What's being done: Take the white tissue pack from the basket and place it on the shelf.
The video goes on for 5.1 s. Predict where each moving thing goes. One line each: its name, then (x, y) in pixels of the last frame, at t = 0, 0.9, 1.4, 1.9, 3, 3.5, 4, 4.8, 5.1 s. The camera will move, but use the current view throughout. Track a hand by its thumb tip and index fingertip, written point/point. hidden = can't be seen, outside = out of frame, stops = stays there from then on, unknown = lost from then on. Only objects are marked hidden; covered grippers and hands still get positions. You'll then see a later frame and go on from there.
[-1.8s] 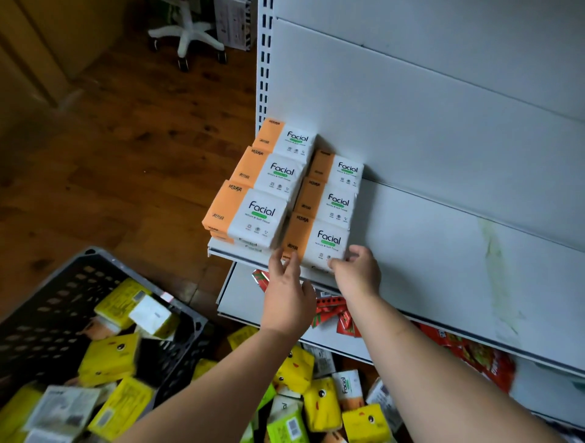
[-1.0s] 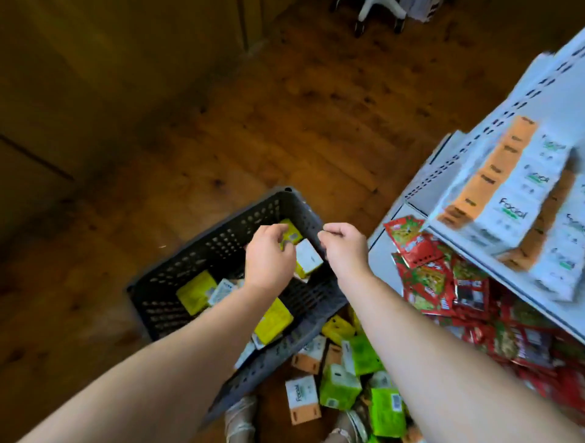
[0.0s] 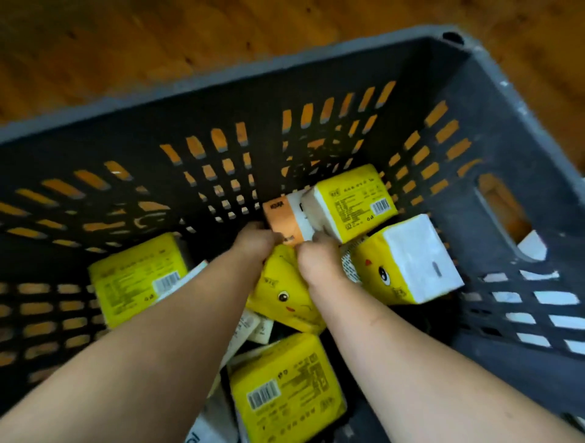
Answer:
white and orange Facial tissue pack: (292, 217) (431, 310) hidden hidden hidden hidden hidden hidden hidden
left hand: (288, 239)/(278, 230) (269, 351)/(332, 288) unknown
right hand: (296, 246)/(295, 243) (529, 333)/(505, 267) unknown

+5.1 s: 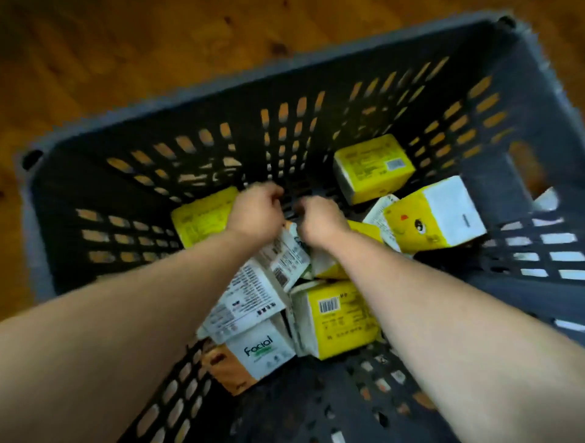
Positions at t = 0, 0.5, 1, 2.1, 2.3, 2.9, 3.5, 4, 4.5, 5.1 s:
white and orange Facial tissue pack: (284, 255) (285, 254) (472, 202) hidden hidden hidden hidden hidden hidden hidden
white and orange Facial tissue pack: (250, 354) (250, 354) (250, 354) (250, 354) (250, 354) (250, 354) (250, 354) (250, 354) (249, 333) (335, 327)
left hand: (274, 201)/(280, 192) (282, 218)/(287, 215) (355, 155)/(350, 156) unknown
right hand: (300, 219)/(295, 212) (304, 212)/(301, 209) (439, 181)/(436, 169) unknown

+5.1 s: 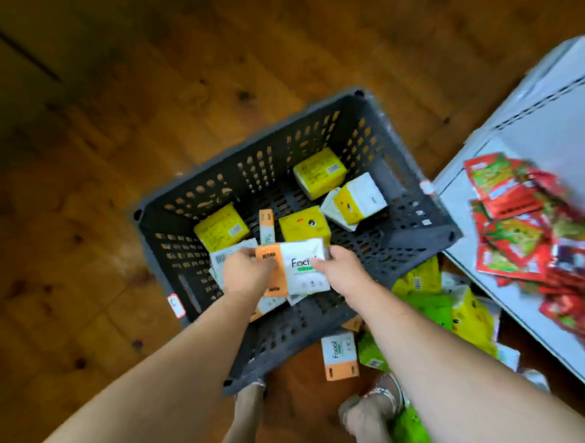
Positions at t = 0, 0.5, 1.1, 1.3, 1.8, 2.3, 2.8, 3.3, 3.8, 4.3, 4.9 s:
white and orange Facial tissue pack: (292, 268) outside outside outside outside outside stops
white and orange Facial tissue pack: (267, 227) (267, 227) (267, 227) (267, 227) (267, 227) (267, 227) (267, 227) (266, 224) (272, 224) outside outside
left hand: (271, 259)/(259, 249) (582, 117)/(582, 79) outside outside outside outside (259, 224)/(257, 213) (251, 221)/(251, 216) (260, 218)/(261, 216) outside outside
right hand: (309, 260)/(311, 257) outside outside outside outside outside (307, 231)/(310, 223) (263, 234)/(267, 233) (285, 229)/(295, 214) outside outside

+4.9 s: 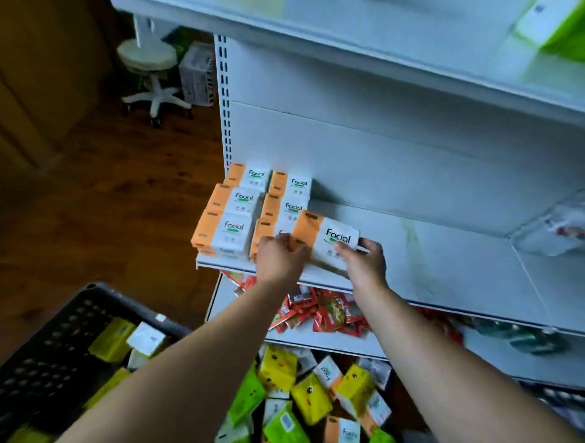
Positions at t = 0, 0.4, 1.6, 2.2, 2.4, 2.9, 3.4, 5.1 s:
white and orange Facial tissue pack: (324, 240) (333, 255) (325, 209) stops
left hand: (305, 245)/(298, 243) (322, 268)/(322, 267) (331, 228)/(319, 218) (324, 225)/(320, 217) (301, 210)/(304, 200) (216, 200)/(202, 195) (225, 211)/(218, 200) outside
right hand: (333, 243)/(349, 239) (341, 265)/(343, 258) (333, 218)/(339, 206) (341, 220)/(343, 209) (330, 211)/(328, 202) (273, 209)/(280, 196) (269, 217)/(270, 202) outside

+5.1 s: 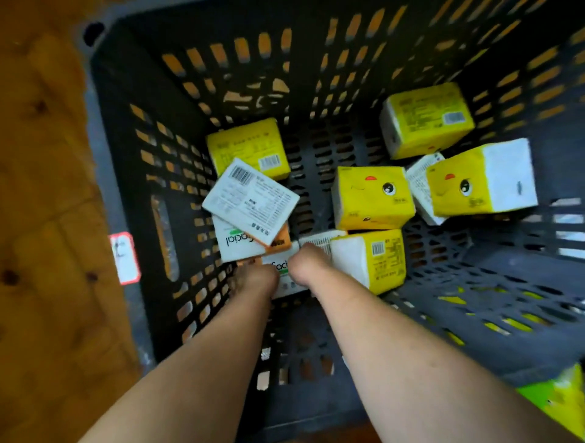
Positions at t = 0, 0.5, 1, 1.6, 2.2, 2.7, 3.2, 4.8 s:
white and orange Facial tissue pack: (272, 272) (324, 269) hidden hidden hidden hidden hidden hidden
white and orange Facial tissue pack: (320, 241) hidden hidden hidden hidden hidden hidden (336, 244)
left hand: (262, 271)/(253, 271) (298, 264)/(282, 264) unknown
right hand: (298, 257)/(301, 257) (367, 265)/(367, 261) unknown

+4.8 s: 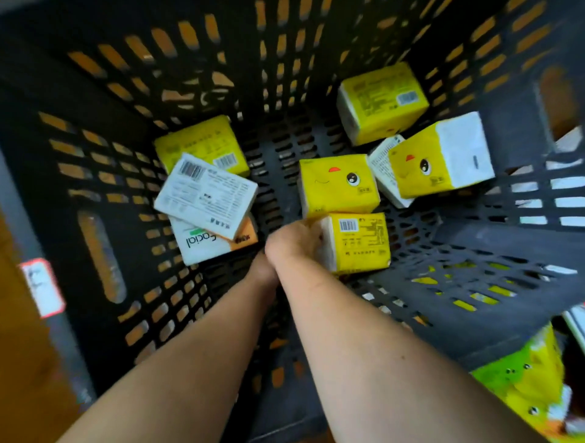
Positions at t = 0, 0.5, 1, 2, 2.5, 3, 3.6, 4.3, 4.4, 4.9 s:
white and orange Facial tissue pack: (306, 239) (298, 256) (532, 135) hidden hidden hidden hidden hidden hidden hidden
right hand: (289, 230)/(309, 224) (320, 219)/(310, 222) outside unknown

